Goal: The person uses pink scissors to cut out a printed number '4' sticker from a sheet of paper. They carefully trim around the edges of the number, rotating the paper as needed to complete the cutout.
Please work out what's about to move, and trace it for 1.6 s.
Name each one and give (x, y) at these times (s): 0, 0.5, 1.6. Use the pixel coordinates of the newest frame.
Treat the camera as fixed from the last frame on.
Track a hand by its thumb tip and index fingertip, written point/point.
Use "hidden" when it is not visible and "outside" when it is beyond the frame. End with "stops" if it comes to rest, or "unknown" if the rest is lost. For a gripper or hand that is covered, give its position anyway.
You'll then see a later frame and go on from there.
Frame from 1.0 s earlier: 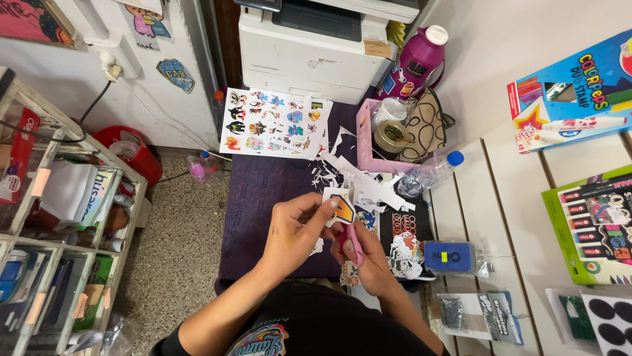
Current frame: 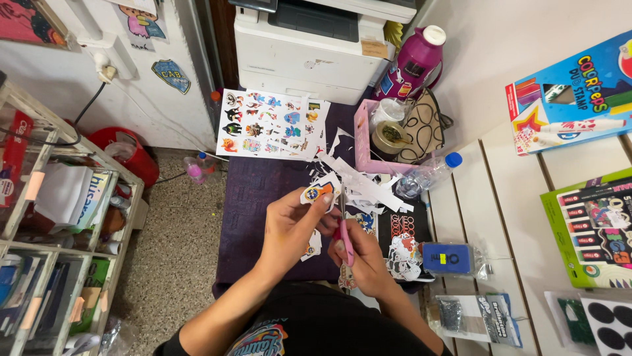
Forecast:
orange number 4 sticker: (321, 192) (322, 200) (323, 206)
left hand: (328, 198)/(335, 198) (331, 208)/(332, 218) (328, 214)/(330, 223)

